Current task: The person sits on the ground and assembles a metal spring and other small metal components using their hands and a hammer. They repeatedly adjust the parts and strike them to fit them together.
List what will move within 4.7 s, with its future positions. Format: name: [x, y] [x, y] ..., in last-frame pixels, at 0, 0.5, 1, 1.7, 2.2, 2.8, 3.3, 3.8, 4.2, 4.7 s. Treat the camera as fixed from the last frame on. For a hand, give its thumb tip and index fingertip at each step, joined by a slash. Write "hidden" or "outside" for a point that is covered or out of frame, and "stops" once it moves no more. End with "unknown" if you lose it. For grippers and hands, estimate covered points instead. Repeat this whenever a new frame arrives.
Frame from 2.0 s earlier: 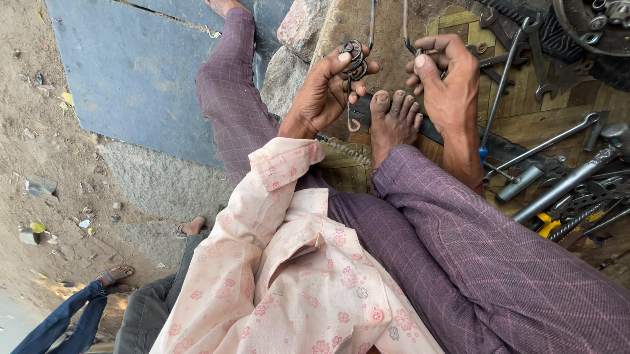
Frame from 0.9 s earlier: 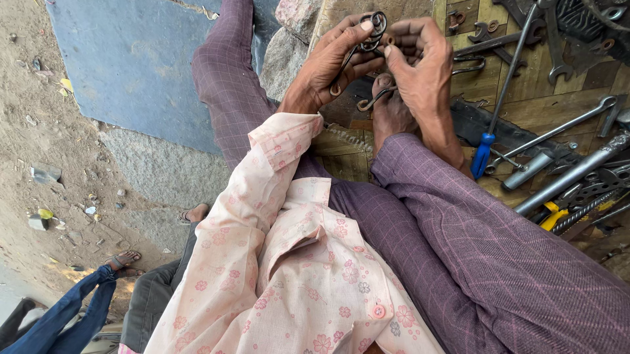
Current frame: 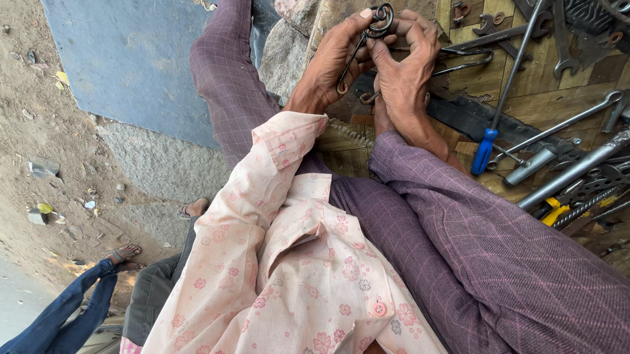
metal coil spring with hooked link: [379, 22] [383, 25] [383, 25] [387, 25] [389, 25] [389, 27] [393, 46] stops
bent metal wire frame: [446, 63] [447, 64] [446, 63] [446, 63] [448, 63] [452, 63] [462, 66] stops
left hand: [362, 17]/[382, 18] [365, 20]/[385, 11] [365, 17]/[385, 12] [369, 19]/[381, 11] [373, 21]/[382, 15] [371, 35]/[384, 11] [381, 46]/[390, 24] [390, 60]/[396, 30] [390, 60]/[395, 31] [381, 47]/[393, 36]
right hand: [372, 44]/[384, 35] [376, 43]/[385, 35] [374, 48]/[387, 28] [376, 40]/[389, 28] [385, 33]/[401, 25] [387, 34]/[398, 28] [398, 44]/[413, 34] [400, 63]/[413, 40] [402, 62]/[427, 29] [401, 60]/[426, 25]

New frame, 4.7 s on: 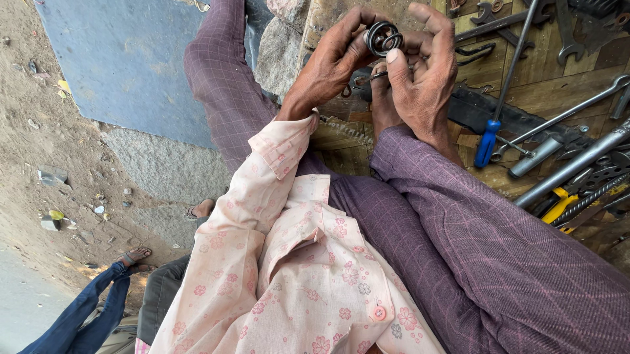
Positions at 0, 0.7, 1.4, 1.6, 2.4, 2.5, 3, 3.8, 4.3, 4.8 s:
metal coil spring with hooked link: [383, 38] [383, 36] [393, 33] [396, 34] [389, 40] [386, 39] [388, 35] [373, 24] stops
bent metal wire frame: [459, 56] [458, 56] [444, 58] [443, 56] [461, 54] [460, 54] [460, 53] [445, 55] [444, 51] [437, 51]
left hand: [371, 40]/[385, 26] [376, 41]/[384, 25] [377, 43]/[381, 25] [372, 38]/[382, 21] [364, 24]/[375, 19] [364, 25]/[373, 20] [368, 39]/[372, 19] [358, 27]/[367, 19] stops
right hand: [393, 52]/[418, 14] [391, 49]/[410, 19] [417, 28]/[414, 19] [423, 29]/[419, 13] [377, 58]/[398, 24] [375, 60]/[395, 22] [379, 55]/[396, 13] [399, 42]/[410, 20] [373, 46]/[389, 35] [377, 51]/[385, 44]

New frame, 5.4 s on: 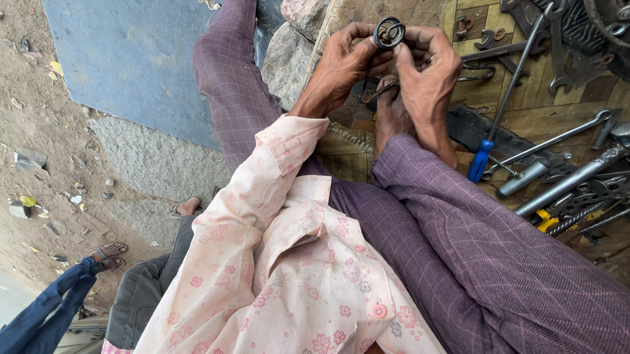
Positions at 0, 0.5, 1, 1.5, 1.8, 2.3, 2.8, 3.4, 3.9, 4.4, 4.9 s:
metal coil spring with hooked link: [389, 33] [386, 28] [388, 30] [390, 33] [388, 32] [387, 33] [391, 34] [456, 92] [455, 112] [471, 115] [469, 114]
bent metal wire frame: [461, 73] [452, 70] [452, 69] [452, 69] [454, 70] [458, 71] [459, 72] [467, 67] [480, 60] [459, 35] [458, 31]
left hand: [376, 36]/[381, 31] [376, 36]/[379, 32] [379, 40]/[380, 33] [379, 43]/[380, 33] [380, 43]/[381, 33] [381, 43]/[382, 30] [386, 43]/[385, 28] [440, 93]/[441, 66] [444, 110]/[455, 79] [445, 122]/[450, 111] [437, 120]/[458, 101]
right hand: [400, 45]/[406, 35] [383, 42]/[396, 37] [384, 41]/[398, 38] [391, 44]/[398, 34] [392, 42]/[399, 37] [393, 39]/[403, 33] [395, 38]/[406, 34] [493, 58]/[474, 56] [525, 109]/[482, 103] [480, 123]/[473, 97] [481, 123]/[474, 96]

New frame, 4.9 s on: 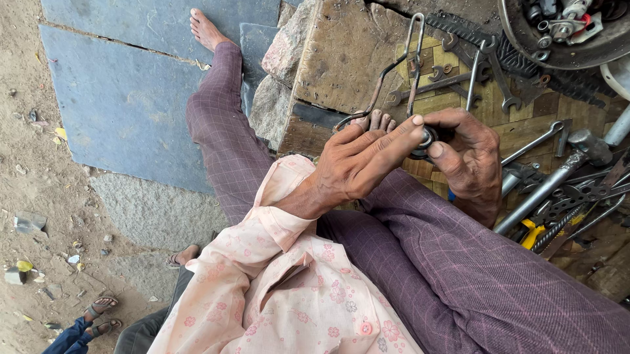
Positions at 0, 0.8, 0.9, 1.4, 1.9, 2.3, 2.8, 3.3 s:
metal coil spring with hooked link: [421, 141] [356, 83] [357, 79] [353, 81] [366, 86] [384, 106] [383, 97] [383, 96]
bent metal wire frame: [400, 74] [389, 127] [390, 123] [399, 128] [415, 139] [404, 136] hidden hidden
small rusty nut: hidden hidden hidden hidden [439, 71] [398, 88] [395, 103] [392, 103]
left hand: [395, 149]/[408, 132] [350, 85]/[351, 76] [351, 85]/[351, 75] [347, 84]/[349, 74] [361, 90]/[366, 74] [376, 102]/[386, 86] [374, 91]/[384, 70] [375, 90]/[385, 68]
right hand: [434, 147]/[425, 124] [436, 70]/[436, 54] [428, 67]/[429, 50] [428, 60]/[437, 55] [437, 63]/[448, 67] [405, 92]/[416, 79] [401, 106]/[407, 98] [393, 104]/[405, 98]

